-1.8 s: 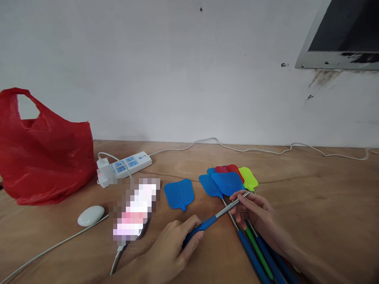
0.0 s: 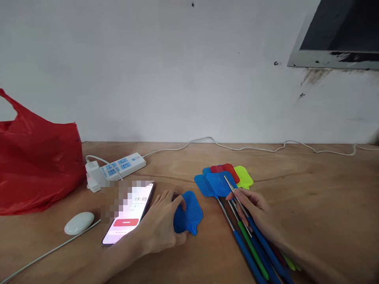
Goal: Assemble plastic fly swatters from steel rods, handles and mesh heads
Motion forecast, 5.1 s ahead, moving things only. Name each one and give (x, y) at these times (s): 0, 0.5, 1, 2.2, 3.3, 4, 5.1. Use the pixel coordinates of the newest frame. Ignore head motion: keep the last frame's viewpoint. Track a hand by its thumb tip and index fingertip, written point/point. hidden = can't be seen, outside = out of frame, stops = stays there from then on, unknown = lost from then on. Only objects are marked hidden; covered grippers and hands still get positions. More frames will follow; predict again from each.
blue mesh swatter head: (188, 213) (191, 215) (188, 206) (183, 198) (239, 163) (256, 191) (259, 180)
steel rod with blue handle: (253, 226) (253, 225) (256, 235) (253, 247) (240, 232) (201, 224) (194, 226)
left hand: (183, 231)/(184, 213) (185, 237)/(188, 213) (185, 226)/(185, 197) (177, 195)/(174, 179) (173, 188)/(177, 188) (201, 227)/(192, 240) (201, 225)/(192, 242)
right hand: (234, 190)/(227, 201) (235, 190)/(229, 201) (227, 206)/(216, 213) (221, 224)/(213, 223) (239, 195)/(236, 198) (227, 203)/(223, 202) (238, 189)/(233, 191)

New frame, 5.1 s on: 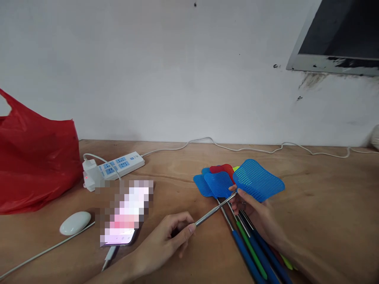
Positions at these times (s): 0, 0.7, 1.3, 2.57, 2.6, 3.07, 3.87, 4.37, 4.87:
blue mesh swatter head: (258, 181) (251, 185) (255, 186) (222, 176) (220, 179) (216, 180) stops
steel rod with blue handle: (193, 226) (196, 224) (201, 226) (260, 235) (260, 236) (254, 237) stops
lime mesh swatter head: (245, 175) (245, 175) (245, 175) (245, 175) (245, 175) (245, 175) (251, 176) (243, 153) (236, 155)
lime plastic handle: hidden hidden hidden (287, 247) (287, 247) (287, 247) (288, 241) (287, 233) (238, 241)
telescopic steel rod: hidden hidden hidden hidden hidden (258, 208) (258, 198) (261, 191) (237, 194)
left hand: (200, 225)/(191, 242) (198, 226)/(188, 244) (198, 226)/(190, 243) (198, 230)/(188, 250) (198, 231)/(188, 249) (195, 233)/(187, 250) stops
right hand: (238, 189)/(232, 191) (233, 192)/(234, 205) (231, 192)/(231, 215) (233, 186)/(233, 194) (234, 186)/(234, 194) unknown

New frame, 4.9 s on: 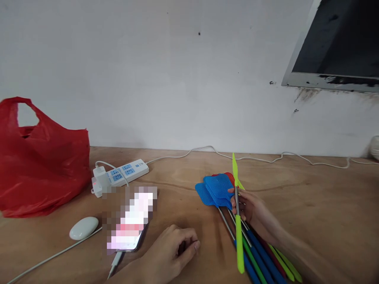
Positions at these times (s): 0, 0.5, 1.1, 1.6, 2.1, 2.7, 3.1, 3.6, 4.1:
lime mesh swatter head: (235, 170) (248, 179) (243, 199) (249, 194) (253, 183) (246, 193) (246, 195) (252, 199) (262, 192)
lime plastic handle: (239, 244) (203, 232) (186, 241) (186, 240) (184, 238) (183, 241) (185, 240) (188, 243) (193, 240)
telescopic steel rod: (237, 201) (223, 206) (211, 224) (212, 221) (214, 213) (210, 219) (210, 220) (214, 223) (222, 218)
left hand: (199, 243)/(192, 259) (204, 240)/(196, 248) (204, 234)/(193, 253) (206, 232)/(191, 252) (203, 231)/(193, 252) (202, 233)/(195, 254) (203, 233)/(196, 255) (207, 235)/(203, 256) (209, 234)/(204, 253)
right hand: (236, 188)/(230, 192) (227, 198)/(223, 203) (221, 212)/(219, 213) (223, 207)/(223, 210) (232, 196)/(229, 200) (230, 198)/(224, 205) (226, 206)/(221, 211) (221, 217)/(218, 216) (230, 207)/(227, 211)

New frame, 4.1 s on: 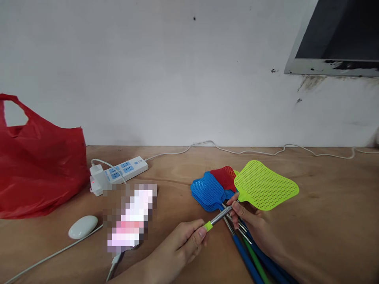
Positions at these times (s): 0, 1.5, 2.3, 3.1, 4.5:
lime mesh swatter head: (265, 185) (231, 206) (221, 198) (171, 204) (171, 204)
lime plastic handle: (192, 237) (163, 277) (160, 270) (209, 260) (209, 224)
telescopic steel rod: (222, 215) (194, 238) (186, 224) (188, 220) (244, 205)
left hand: (209, 230)/(205, 249) (210, 229)/(199, 250) (197, 212)/(193, 232) (193, 203)/(189, 216) (205, 226)/(203, 231)
right hand: (231, 202)/(228, 206) (226, 205)/(230, 208) (230, 191)/(235, 203) (226, 204)/(220, 210) (226, 209)/(226, 211)

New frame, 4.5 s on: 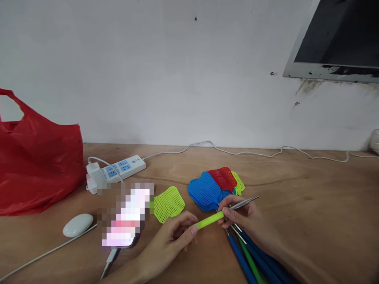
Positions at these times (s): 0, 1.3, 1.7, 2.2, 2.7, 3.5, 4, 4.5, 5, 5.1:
lime mesh swatter head: (168, 204) (168, 204) (168, 204) (168, 204) (168, 204) (168, 196) stops
lime plastic handle: (204, 223) (192, 223) (197, 232) (175, 230) hidden hidden hidden hidden (145, 225) (145, 225)
telescopic steel rod: (240, 205) (224, 207) (218, 226) (227, 194) (218, 197) stops
left hand: (201, 226)/(199, 230) (196, 226)/(190, 239) (194, 239)/(183, 254) (170, 235)/(169, 243) (177, 225)/(179, 210) (155, 219)/(172, 207) (161, 214)/(170, 201) (174, 217)/(174, 210) (174, 223)/(171, 231) (172, 222)/(167, 229)
right hand: (222, 209)/(222, 211) (231, 199)/(226, 182) (219, 224)/(219, 232) (238, 200)/(232, 202) (226, 201)/(222, 204) (226, 204)/(222, 207) (226, 205)/(222, 207) (226, 204)/(222, 206) (227, 203)/(222, 202) (228, 203)/(222, 202)

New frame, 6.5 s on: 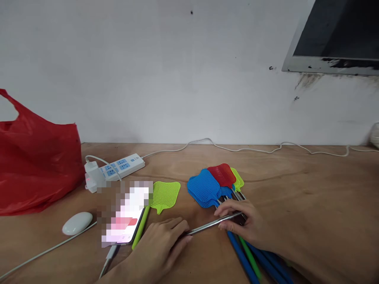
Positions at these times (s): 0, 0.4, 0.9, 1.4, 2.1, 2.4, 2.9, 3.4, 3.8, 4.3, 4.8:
blue mesh swatter head: (204, 189) (204, 189) (204, 189) (204, 189) (209, 183) (216, 180) (218, 179) (229, 164) (238, 166) (241, 166) (253, 168)
steel rod with blue handle: (250, 248) (250, 248) (250, 248) (250, 248) (248, 242) (248, 243) (250, 244) (245, 231) (237, 227) (235, 224) (225, 215)
telescopic steel rod: (213, 223) (191, 214) (177, 218) (181, 219) (181, 224) (181, 225) (184, 228) (217, 233) stops
left hand: (188, 235)/(186, 244) (180, 227)/(176, 244) (181, 232)/(168, 254) (184, 234)/(171, 251) (177, 226)/(185, 222) (170, 230)/(189, 209) (177, 229)/(191, 211) (182, 236)/(192, 232) stops
right hand: (218, 222)/(216, 217) (227, 196)/(221, 196) (222, 202)/(224, 208) (221, 208)/(233, 215) (228, 202)/(233, 206) (225, 201)/(228, 206) (222, 210)/(231, 218) (232, 188)/(234, 200) (234, 185)/(233, 195) (236, 184)/(235, 194) (238, 183)/(236, 189)

